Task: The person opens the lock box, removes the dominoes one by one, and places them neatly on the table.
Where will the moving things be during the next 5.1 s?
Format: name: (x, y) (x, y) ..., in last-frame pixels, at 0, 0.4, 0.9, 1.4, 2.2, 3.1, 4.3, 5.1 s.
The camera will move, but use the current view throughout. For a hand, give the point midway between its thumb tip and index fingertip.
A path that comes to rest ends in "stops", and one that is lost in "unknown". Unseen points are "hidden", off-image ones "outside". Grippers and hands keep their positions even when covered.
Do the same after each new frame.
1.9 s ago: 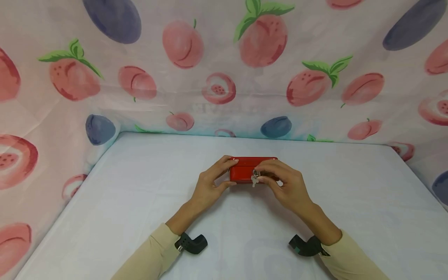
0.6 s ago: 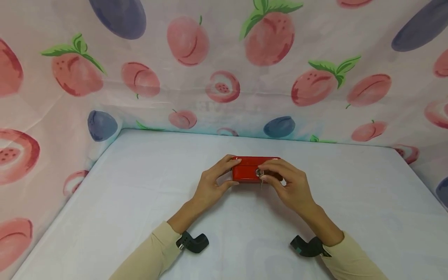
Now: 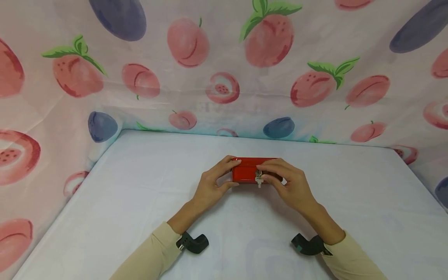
left hand: (240, 173) (240, 174) (240, 174) (240, 174) (240, 174) (241, 174) (238, 168) (237, 163)
right hand: (261, 173) (261, 173) (261, 174) (261, 174) (263, 175) (262, 178) (279, 168) (280, 162)

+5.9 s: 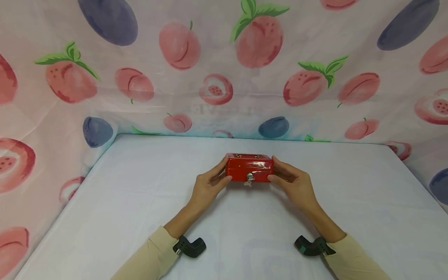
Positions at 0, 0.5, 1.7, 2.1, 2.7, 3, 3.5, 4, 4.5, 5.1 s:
small silver keys on a ring: (249, 180) (247, 185) (246, 192) stops
left hand: (231, 167) (229, 170) (229, 173) (230, 173) (228, 171) (229, 171) (229, 168) (228, 162) (228, 154) (227, 148)
right hand: (272, 168) (268, 173) (267, 179) (267, 179) (269, 173) (267, 175) (268, 172) (270, 166) (271, 159) (270, 152)

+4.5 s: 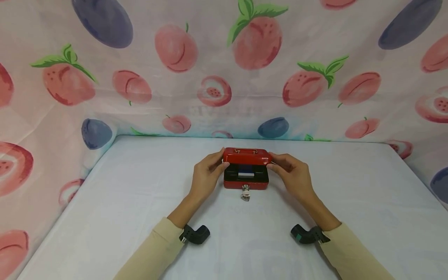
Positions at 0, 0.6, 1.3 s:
right hand: (270, 161) (269, 153) (272, 147)

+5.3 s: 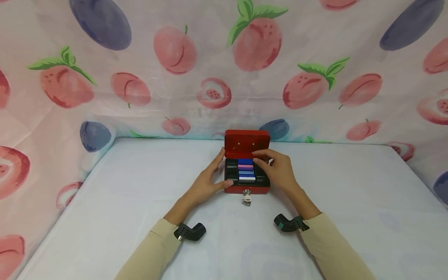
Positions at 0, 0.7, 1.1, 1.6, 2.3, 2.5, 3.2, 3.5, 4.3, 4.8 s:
dark blue domino: (246, 162) (245, 161) (245, 162) (247, 158) (273, 150) (281, 151) (282, 163) stops
right hand: (255, 157) (251, 159) (251, 160) (254, 155) (278, 147) (286, 149) (287, 161) stops

